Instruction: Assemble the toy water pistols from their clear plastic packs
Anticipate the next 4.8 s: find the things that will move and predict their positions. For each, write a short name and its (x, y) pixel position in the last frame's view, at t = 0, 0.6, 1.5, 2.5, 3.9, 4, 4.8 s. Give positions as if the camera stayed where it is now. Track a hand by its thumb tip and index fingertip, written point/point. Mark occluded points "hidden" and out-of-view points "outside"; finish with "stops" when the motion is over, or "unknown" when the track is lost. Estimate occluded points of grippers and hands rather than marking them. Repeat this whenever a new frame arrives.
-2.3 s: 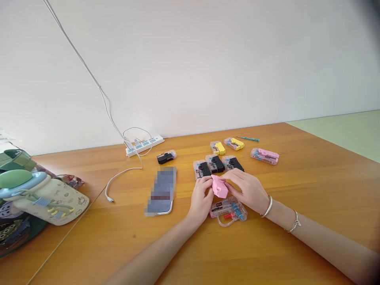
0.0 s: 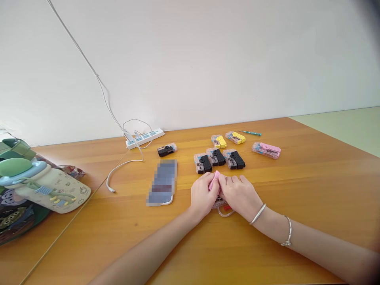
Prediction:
pink water pistol grip: (215, 180) (219, 180) (217, 179) (220, 179) (221, 165) stops
left hand: (217, 176)/(217, 191) (217, 177)/(226, 179) (216, 174)/(220, 180) (223, 178)/(221, 185) (217, 173)/(222, 174) (216, 173)/(221, 176) (213, 171)/(218, 173)
right hand: (224, 182)/(224, 182) (231, 170)/(229, 172) (223, 189)/(221, 189) (224, 173)/(225, 174) (227, 174)/(224, 172) (229, 173)/(226, 170) (225, 176)/(228, 177)

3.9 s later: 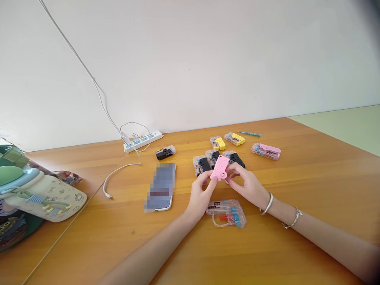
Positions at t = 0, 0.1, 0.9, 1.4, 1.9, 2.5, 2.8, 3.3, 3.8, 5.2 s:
pink water pistol grip: (220, 168) (220, 169) (218, 169) (221, 170) (222, 173) (221, 173) (222, 173) (222, 169) (228, 173) (224, 176)
clear water pistol body with pink tip: (227, 213) (227, 213) (227, 213) (227, 213) (227, 213) (227, 213) (227, 213) (227, 213) (232, 212) (207, 183)
left hand: (216, 177)/(222, 177) (215, 177)/(220, 179) (213, 174)/(218, 176) (221, 181)/(223, 181) (220, 181)/(220, 185) (221, 182)/(220, 186) (221, 182)/(220, 186) (221, 185)/(223, 177) (230, 196)/(228, 189) (204, 171)/(207, 171)
right hand: (227, 178)/(224, 176) (229, 176)/(226, 173) (224, 180)/(228, 180) (224, 176)/(229, 176) (223, 179)/(218, 180) (223, 180)/(221, 184) (223, 180)/(221, 184) (224, 174)/(226, 171) (228, 173)/(224, 167) (224, 176)/(228, 176)

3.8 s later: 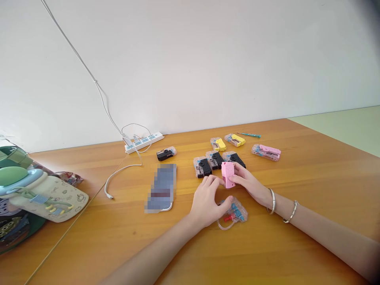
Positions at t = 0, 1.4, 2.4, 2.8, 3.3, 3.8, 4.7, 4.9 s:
pink water pistol grip: (229, 174) (224, 177) (226, 187) (227, 187) (228, 187) (228, 188) (230, 180) (229, 181)
clear water pistol body with pink tip: (232, 212) (208, 183) (211, 183) (212, 186) (213, 187) (213, 188) (222, 181) (221, 182)
left hand: (230, 197)/(228, 190) (204, 172)/(207, 172) (209, 174)/(208, 172) (212, 176)/(211, 174) (213, 178)/(212, 176) (214, 178)/(214, 176) (215, 178)/(215, 173) (216, 179)/(215, 171)
right hand: (228, 173)/(224, 168) (225, 177)/(229, 177) (222, 183)/(218, 181) (223, 182)/(220, 184) (224, 182)/(222, 185) (222, 185)/(223, 186) (228, 172)/(224, 176) (226, 176)/(223, 177)

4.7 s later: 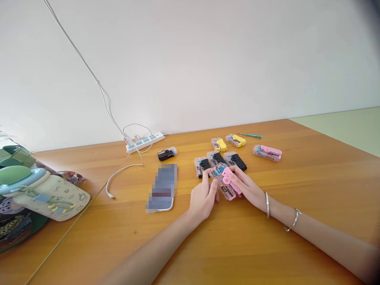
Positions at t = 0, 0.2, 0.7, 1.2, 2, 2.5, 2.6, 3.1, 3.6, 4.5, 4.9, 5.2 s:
pink water pistol grip: (231, 180) (230, 181) (258, 149) (254, 157) (256, 158) stops
clear water pistol body with pink tip: (223, 181) (222, 182) (249, 148) (249, 159) stops
black water pistol grip: (239, 162) (239, 162) (239, 162) (239, 162) (237, 173) (234, 180) (232, 182) (227, 196) (224, 181) (226, 176) (229, 176) (233, 179)
clear water pistol body with black tip: (230, 159) (230, 159) (230, 159) (230, 159) (230, 169) (227, 177) (225, 180) (218, 193) (212, 179) (213, 179) (218, 183) (222, 194)
left hand: (216, 178)/(216, 173) (217, 179)/(215, 172) (220, 186)/(226, 187) (222, 193)/(229, 195) (222, 195)/(230, 196) (221, 192)/(225, 190) (217, 185)/(221, 184) (218, 179)/(219, 170) (211, 171)/(211, 164) (216, 173)/(209, 164) (219, 178)/(214, 165) (221, 188)/(224, 172)
right hand: (228, 173)/(225, 177) (227, 176)/(224, 177) (255, 148)/(258, 143) (255, 153)/(254, 154) (239, 164)/(238, 162) (233, 187)/(226, 170) (232, 188)/(223, 172) (227, 209)/(215, 178) (231, 189)/(219, 173) (227, 193)/(221, 164) (236, 184)/(220, 167) (245, 183)/(225, 175)

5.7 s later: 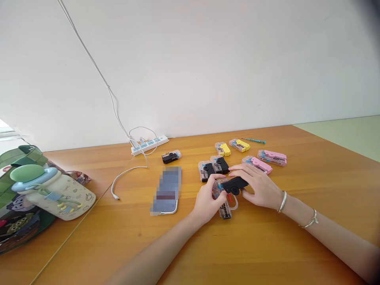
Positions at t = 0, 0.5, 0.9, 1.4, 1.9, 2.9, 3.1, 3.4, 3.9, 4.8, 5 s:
black water pistol grip: (235, 184) (233, 187) (233, 181) (237, 176) (237, 178) (228, 183) (224, 179) (222, 180) (218, 183) (218, 185) (219, 176)
clear water pistol body with black tip: (224, 200) (223, 201) (224, 195) (223, 188) (234, 219) stops
left hand: (224, 192)/(225, 180) (223, 187)/(225, 181) (222, 180)/(220, 174) (219, 177)/(222, 171) (235, 204)/(238, 203) (225, 186)/(226, 189) (222, 184)/(224, 190) (222, 185)/(224, 192) (218, 185)/(215, 196) (218, 184)/(217, 195) (217, 178)/(215, 189)
right hand: (243, 187)/(229, 178) (237, 191)/(229, 183) (239, 183)/(232, 178) (239, 178)/(233, 175) (239, 179)/(234, 175) (236, 183)/(237, 187) (234, 185)/(230, 184) (230, 186)/(228, 184) (229, 188)/(224, 190) (227, 181)/(226, 188) (228, 175)/(228, 183)

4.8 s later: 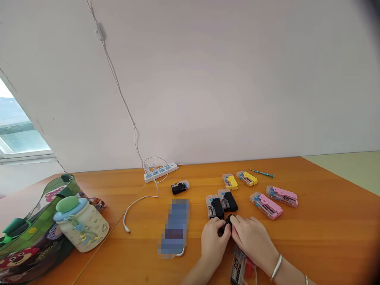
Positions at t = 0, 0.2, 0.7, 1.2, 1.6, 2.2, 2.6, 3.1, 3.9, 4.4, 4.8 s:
black water pistol grip: (226, 225) (227, 215) (226, 209) (227, 211) (226, 210) (229, 213) (231, 214) (231, 213) (227, 224) (233, 233) (233, 237)
left hand: (226, 224)/(226, 236) (225, 217)/(224, 230) (222, 215)/(226, 224) (225, 218)/(225, 225) (225, 218)/(227, 225) (229, 223)/(229, 227) (230, 226)/(228, 228) (230, 225)/(230, 226) (229, 217)/(234, 220) (234, 230)/(237, 242) (234, 231)/(228, 244)
right hand: (236, 222)/(235, 229) (236, 215)/(237, 224) (236, 214)/(231, 214) (236, 216)/(233, 216) (232, 221)/(229, 219) (234, 221)/(236, 222) (233, 223)/(228, 218) (235, 220)/(236, 223) (238, 224)/(234, 218) (240, 230)/(240, 231) (243, 234)/(243, 241)

